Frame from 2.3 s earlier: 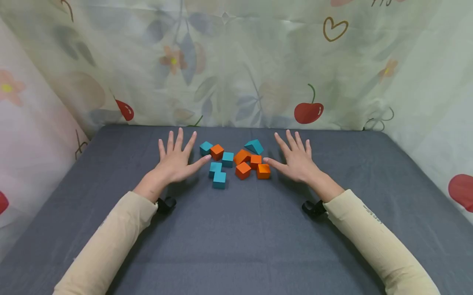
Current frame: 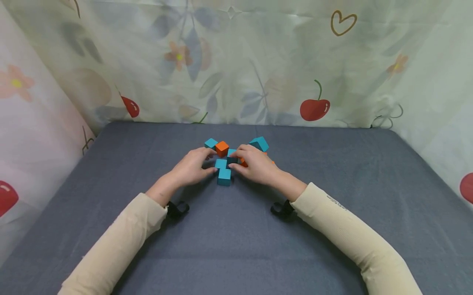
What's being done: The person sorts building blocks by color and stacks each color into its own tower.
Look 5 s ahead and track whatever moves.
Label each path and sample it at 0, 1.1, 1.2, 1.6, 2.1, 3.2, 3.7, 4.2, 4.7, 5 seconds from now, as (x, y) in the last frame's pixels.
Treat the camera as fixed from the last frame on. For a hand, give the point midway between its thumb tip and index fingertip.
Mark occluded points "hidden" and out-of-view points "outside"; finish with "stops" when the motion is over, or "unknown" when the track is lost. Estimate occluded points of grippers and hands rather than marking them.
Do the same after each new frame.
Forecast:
teal cube block: (220, 165) (220, 163) (219, 162) (215, 158) (205, 166) (191, 186) stops
left hand: (218, 162) (219, 163) (218, 162) (214, 160) (204, 168) (190, 186) stops
right hand: (230, 163) (225, 162) (224, 161) (221, 159) (211, 167) (196, 185) (195, 185) (201, 179) (211, 176) (215, 177)

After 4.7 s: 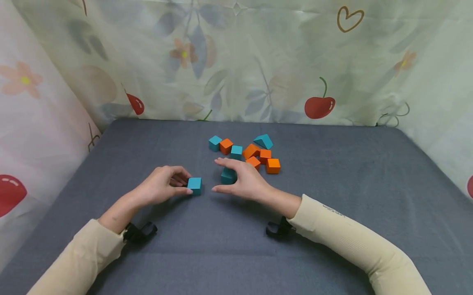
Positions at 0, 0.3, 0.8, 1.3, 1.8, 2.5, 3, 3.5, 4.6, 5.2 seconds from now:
teal cube block: (228, 176) (228, 176) (228, 175) (228, 175) (222, 176) (210, 184) (206, 185) stops
right hand: (215, 174) (219, 174) (226, 173) (227, 173) (222, 174) (210, 181) (206, 183) (206, 182) (227, 156) (233, 151)

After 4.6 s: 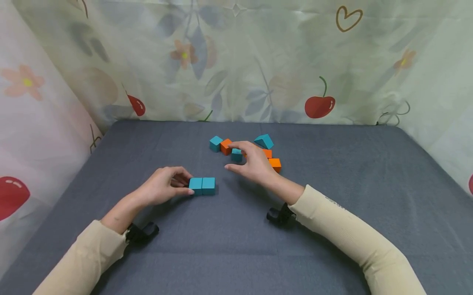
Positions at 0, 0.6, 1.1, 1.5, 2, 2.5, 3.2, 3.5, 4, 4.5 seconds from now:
teal cube block: (236, 154) (236, 154) (235, 154) (233, 155) (228, 156) (220, 158) (206, 167) (202, 171) (196, 176) (195, 178)
right hand: (228, 156) (234, 151) (236, 152) (235, 154) (230, 156) (223, 159) (210, 166) (205, 169) (199, 174) (198, 177)

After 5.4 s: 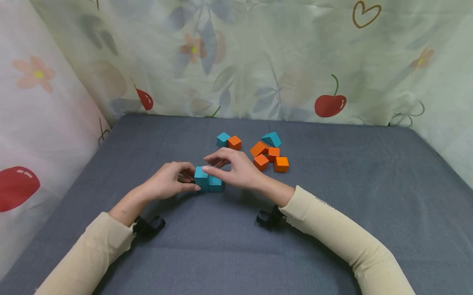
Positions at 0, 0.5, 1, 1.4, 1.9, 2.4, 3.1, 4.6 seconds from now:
teal cube block: (223, 139) (223, 139) (223, 139) (221, 140) (221, 145) (220, 144) (218, 150) (216, 175)
right hand: (207, 166) (218, 148) (222, 139) (220, 139) (220, 144) (219, 142) (217, 149) (215, 174)

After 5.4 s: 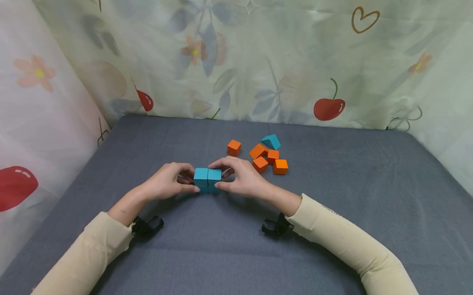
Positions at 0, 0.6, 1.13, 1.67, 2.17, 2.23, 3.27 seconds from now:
right hand: (214, 176) (228, 171) (249, 159) (259, 148) (265, 136) (265, 136) unknown

